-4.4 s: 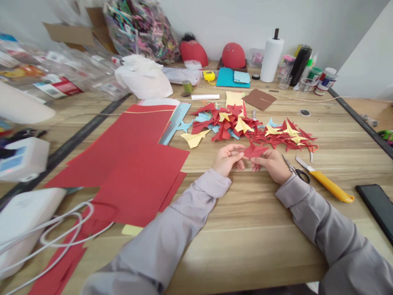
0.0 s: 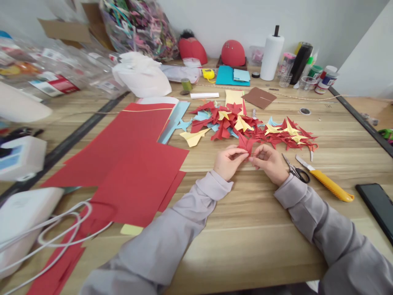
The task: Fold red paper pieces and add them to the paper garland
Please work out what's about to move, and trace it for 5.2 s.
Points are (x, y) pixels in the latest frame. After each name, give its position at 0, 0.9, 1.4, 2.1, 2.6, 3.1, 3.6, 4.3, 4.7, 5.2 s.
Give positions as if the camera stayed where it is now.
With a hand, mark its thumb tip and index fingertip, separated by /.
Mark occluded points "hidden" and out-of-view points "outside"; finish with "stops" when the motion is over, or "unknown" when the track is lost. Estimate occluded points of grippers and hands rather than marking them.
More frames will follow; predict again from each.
right hand: (249, 160)/(256, 155) (246, 162)/(250, 158) (251, 153)/(254, 157) (250, 153)/(255, 156) (251, 152)/(256, 156) (250, 153)/(255, 156) (251, 153)/(258, 150) (248, 159)/(255, 150) (250, 156)/(255, 149) (249, 159)/(255, 147)

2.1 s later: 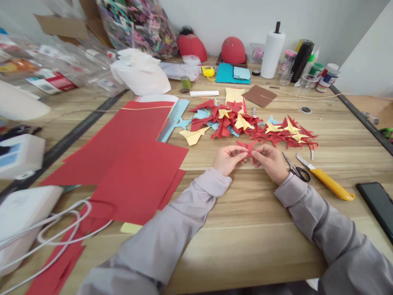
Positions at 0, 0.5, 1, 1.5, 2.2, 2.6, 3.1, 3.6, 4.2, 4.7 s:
left hand: (251, 154)/(248, 151) (248, 152)/(247, 150) (251, 154)/(248, 151) (251, 154)/(247, 152) (252, 158)/(248, 153) (250, 156)/(249, 149) (251, 156)/(247, 148) (249, 155)/(246, 143) (248, 149)/(250, 142) (252, 145)/(252, 145)
right hand: (251, 152)/(255, 155) (251, 151)/(256, 154) (251, 152)/(255, 155) (251, 151)/(258, 149) (249, 157)/(255, 149) (251, 155)/(256, 147) (249, 158)/(255, 146) (251, 155)/(256, 146) (253, 153)/(259, 148) (253, 154)/(256, 150)

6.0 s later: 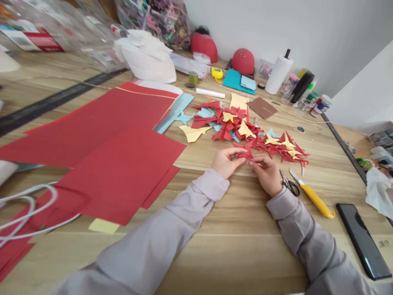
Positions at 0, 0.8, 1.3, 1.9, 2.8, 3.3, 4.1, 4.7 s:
left hand: (248, 160)/(248, 151) (247, 156)/(250, 152) (250, 160)/(250, 155) (249, 159)/(250, 156) (251, 159)/(249, 157) (249, 158)/(249, 157) (249, 158)/(248, 155) (250, 162)/(243, 160)

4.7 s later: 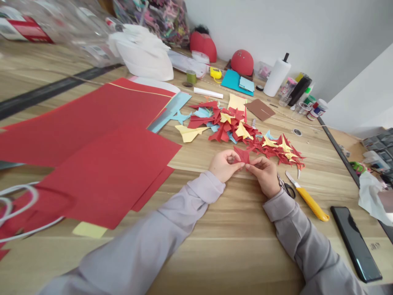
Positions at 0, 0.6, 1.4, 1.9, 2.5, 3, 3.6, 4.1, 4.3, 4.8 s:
red folded paper star: (244, 156) (245, 155) (245, 154) (247, 156) (247, 164) (246, 160) (243, 156) stops
left hand: (246, 165)/(239, 162) (246, 161)/(241, 158) (245, 161)/(242, 158) (248, 163)/(245, 160) (247, 171)/(251, 159) (245, 165)/(246, 157) (246, 164)/(246, 159) (247, 159)/(237, 158) stops
right hand: (246, 166)/(252, 165) (249, 164)/(252, 158) (249, 164)/(250, 155) (252, 160)/(251, 157) (254, 161)/(255, 159) (257, 159)/(255, 153) (249, 163)/(249, 161) (246, 164)/(247, 163) stops

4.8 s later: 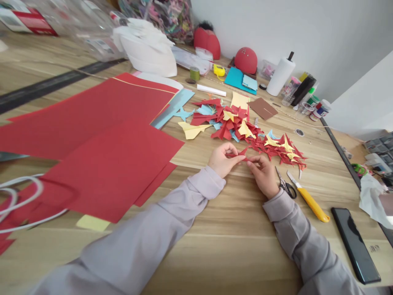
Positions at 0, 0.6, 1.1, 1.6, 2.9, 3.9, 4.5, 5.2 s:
red folded paper star: (244, 156) (245, 158) (245, 159) (244, 157) (247, 159) (251, 167) stops
left hand: (249, 156)/(236, 155) (247, 154)/(234, 153) (247, 156)/(235, 154) (248, 158)/(236, 155) (248, 160)/(243, 152) (252, 168)/(247, 158) (249, 157)/(244, 154) (251, 166)/(247, 151)
right hand: (248, 162)/(249, 162) (255, 157)/(250, 163) (250, 160)/(249, 169) (247, 164)/(246, 168) (249, 162)/(250, 166) (255, 159)/(252, 163) (249, 162)/(252, 165) (250, 161)/(254, 168)

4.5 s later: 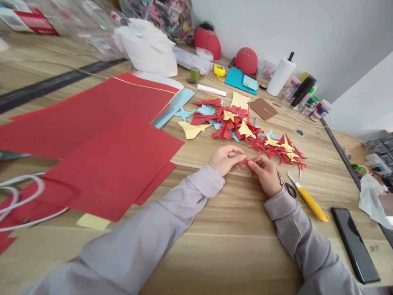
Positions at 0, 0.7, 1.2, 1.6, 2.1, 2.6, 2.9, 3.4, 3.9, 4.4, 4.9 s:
red folded paper star: (249, 163) (250, 165) (249, 168) (250, 167) (246, 159) (247, 158) (246, 157) (247, 155) (246, 157) stops
left hand: (249, 157)/(244, 154) (251, 166)/(247, 151) (250, 168)/(248, 154) (250, 168)/(248, 154) (249, 163)/(246, 152) (246, 155)/(240, 149) (246, 155)/(240, 149) (244, 151)/(238, 146) (247, 156)/(241, 150) (251, 163)/(244, 156) (251, 165)/(247, 156)
right hand: (249, 162)/(252, 165) (250, 161)/(254, 167) (253, 160)/(254, 168) (259, 156)/(253, 166) (245, 165)/(247, 168) (257, 156)/(250, 165) (249, 160)/(248, 167) (257, 156)/(251, 156) (252, 160)/(249, 163) (248, 163)/(249, 166) (248, 165)/(249, 167)

